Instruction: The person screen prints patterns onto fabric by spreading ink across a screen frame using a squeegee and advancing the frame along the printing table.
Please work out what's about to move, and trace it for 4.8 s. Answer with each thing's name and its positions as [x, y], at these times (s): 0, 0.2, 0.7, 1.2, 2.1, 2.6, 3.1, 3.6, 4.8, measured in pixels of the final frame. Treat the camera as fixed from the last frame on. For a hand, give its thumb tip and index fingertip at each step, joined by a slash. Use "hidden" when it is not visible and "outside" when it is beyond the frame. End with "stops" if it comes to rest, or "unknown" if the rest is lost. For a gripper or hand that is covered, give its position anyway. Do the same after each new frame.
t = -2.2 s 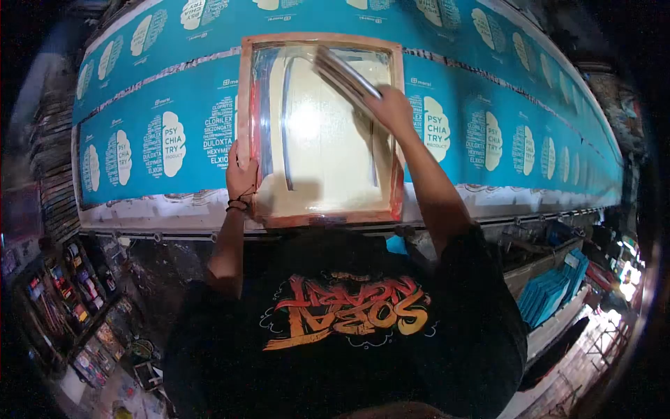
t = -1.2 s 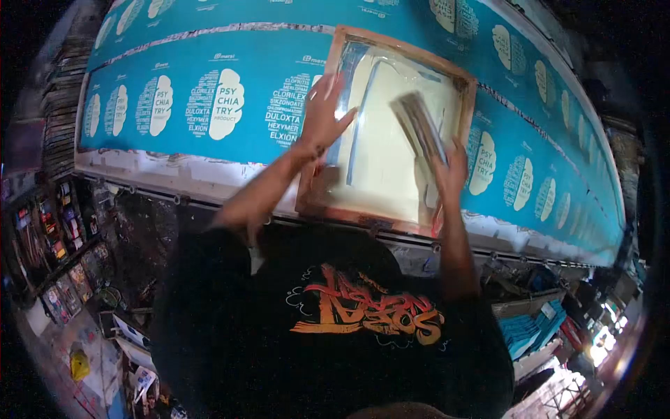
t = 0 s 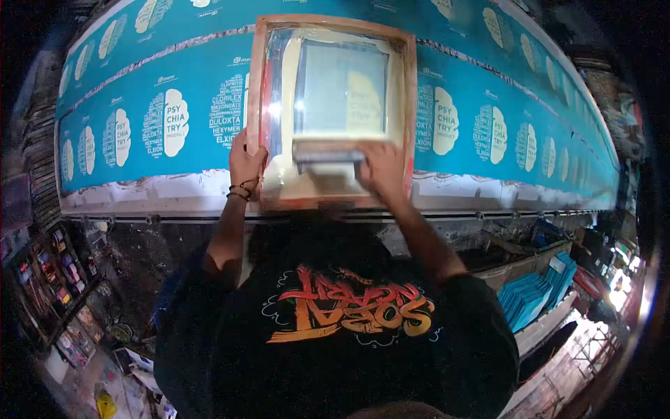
wooden screen printing frame: [333, 110] [333, 109] [398, 102] [427, 123] [438, 133] [430, 122] [446, 121] [495, 138] [515, 152]
squeegee: [337, 154] [342, 59] [459, 115] [475, 141] [433, 190] [440, 159] [483, 123] [521, 154] [505, 190]
left hand: [262, 146]/[248, 128] [266, 140]/[247, 125] [341, 122]/[325, 106] [375, 139]/[362, 118] [412, 195]/[408, 179] [375, 144]/[360, 124] [399, 134]/[382, 117] [469, 151]/[457, 134] [475, 173]/[470, 162]
right hand: [366, 162]/[360, 146] [368, 77]/[365, 69] [462, 127]/[459, 129] [477, 154]/[480, 147] [452, 191]/[453, 182] [457, 164]/[456, 156] [491, 130]/[490, 125] [521, 163]/[520, 157] [514, 197]/[516, 189]

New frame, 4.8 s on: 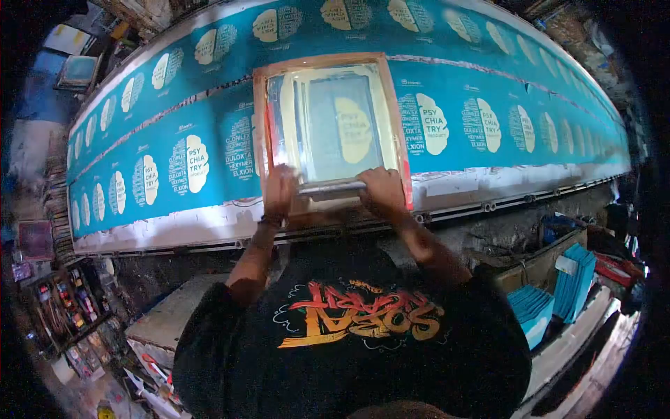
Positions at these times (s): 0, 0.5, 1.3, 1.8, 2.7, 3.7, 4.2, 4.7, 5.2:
wooden screen printing frame: [332, 136] [325, 130] [414, 124] [409, 128] [409, 128] [456, 117] [476, 127] stops
squeegee: [337, 189] [331, 115] [470, 125] [432, 102] [433, 184] [503, 116] [516, 134] [478, 85] [507, 171]
left hand: [299, 182]/[290, 172] [273, 168]/[255, 155] [370, 148]/[354, 133] [392, 99]/[380, 75] [377, 155]/[360, 148] [432, 135]/[415, 122] [452, 142]/[442, 128] [468, 88]/[462, 81] [479, 157]/[469, 147]
right hand: [365, 194]/[361, 182] [356, 121]/[354, 112] [472, 133]/[468, 132] [451, 112]/[454, 106] [455, 187]/[453, 176] [508, 125]/[502, 123] [526, 145]/[521, 138] [494, 90]/[493, 87] [519, 174]/[517, 167]

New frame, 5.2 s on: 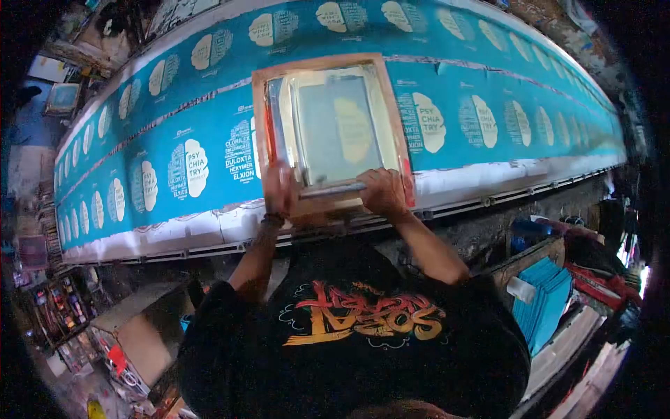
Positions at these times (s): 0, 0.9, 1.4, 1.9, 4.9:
wooden screen printing frame: [330, 134] [345, 127] [410, 123] [395, 143] [395, 143]
squeegee: [339, 190] [397, 108] [464, 126] [407, 62] [485, 174]
left hand: [297, 178]/[285, 167] [294, 154]/[279, 142] [370, 148]/[354, 133] [398, 66]/[387, 50] [477, 177]/[472, 162]
right hand: [366, 190]/[362, 182] [406, 112]/[408, 109] [471, 137]/[468, 128] [426, 72]/[426, 69] [493, 172]/[492, 164]

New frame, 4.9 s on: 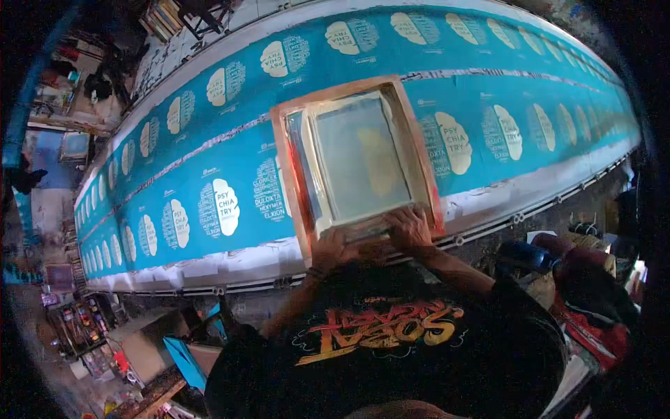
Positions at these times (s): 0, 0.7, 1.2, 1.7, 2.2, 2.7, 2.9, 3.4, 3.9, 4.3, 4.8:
wooden screen printing frame: [354, 166] [352, 166] [382, 153] [429, 148] [430, 146] [430, 146] [430, 146] [427, 151] [478, 129] [493, 137] [491, 138]
squeegee: [368, 231] [355, 142] [440, 136] [490, 145] [418, 76] [451, 209] [473, 209] [435, 93] [523, 117] [540, 137] [485, 76]
left hand: [347, 241]/[340, 223] [300, 213]/[286, 204] [313, 191]/[312, 181] [393, 185]/[376, 170] [415, 89]/[398, 85] [437, 219]/[425, 208] [394, 187]/[379, 181] [395, 183]/[372, 172] [465, 151]/[443, 140] [470, 167]/[461, 151] [485, 79]/[469, 77]
right hand: [392, 224]/[389, 214] [373, 147]/[371, 141] [449, 145]/[448, 136] [495, 155]/[493, 149] [439, 82]/[440, 81] [478, 203]/[476, 192] [490, 203]/[488, 197] [453, 99]/[451, 92] [532, 130]/[526, 127] [545, 145]/[541, 138] [501, 81]/[500, 76]

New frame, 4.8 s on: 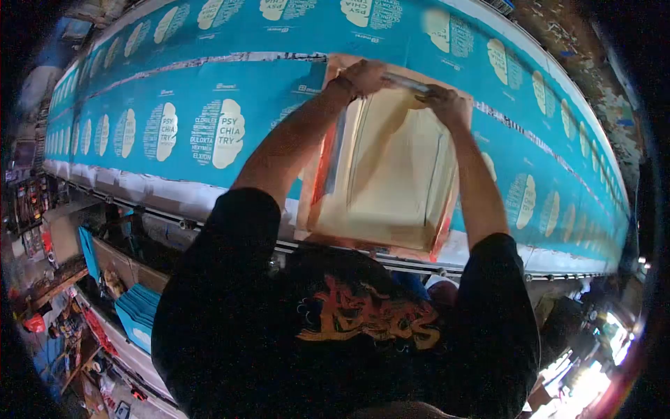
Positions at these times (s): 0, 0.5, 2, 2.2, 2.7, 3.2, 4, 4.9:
wooden screen printing frame: [385, 159] [385, 159] [461, 176] [459, 177] [459, 178] [459, 178] [468, 177] [511, 203]
squeegee: [403, 84] [373, 227] [510, 209] [500, 202] [475, 155] [455, 241] [518, 189] [537, 225]
left hand: [396, 87]/[381, 78] [349, 229]/[351, 218] [416, 200]/[414, 179] [425, 188]/[419, 168] [469, 159]/[463, 146] [437, 208]/[432, 198] [437, 193]/[426, 172] [521, 257]/[516, 239]
right hand: [425, 99]/[431, 93] [403, 239]/[404, 230] [513, 223]/[510, 215] [503, 215]/[513, 210] [493, 167]/[496, 158] [479, 251]/[480, 243] [526, 204]/[525, 198] [537, 240]/[550, 231]

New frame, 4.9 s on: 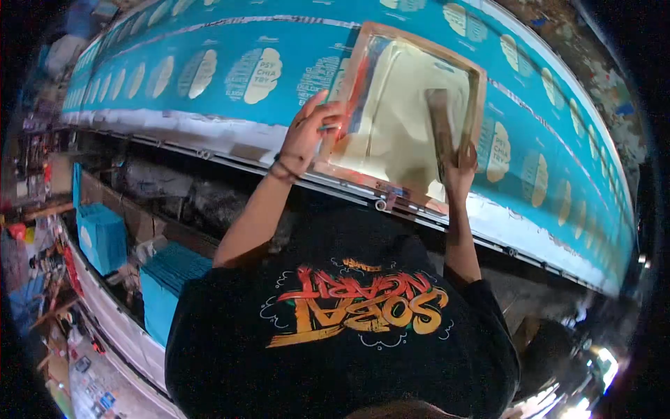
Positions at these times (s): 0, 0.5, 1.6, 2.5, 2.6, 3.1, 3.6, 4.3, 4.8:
squeegee: [442, 134] [384, 177] stops
left hand: [325, 107]/[330, 97] [420, 339]/[493, 265] [251, 208]/[262, 198] [216, 191]/[229, 192] [224, 212]/[226, 211] [223, 256]/[231, 249] [226, 263]/[232, 250] [244, 192]/[242, 195] [229, 174]/[229, 175]
right hand: [446, 156]/[464, 138] [414, 196]/[411, 178] [340, 230]/[337, 226] [348, 242]/[347, 238] [349, 243]/[347, 239] [349, 249]/[347, 245] [346, 253]/[345, 249] [343, 245]/[346, 245] [395, 225]/[404, 207]

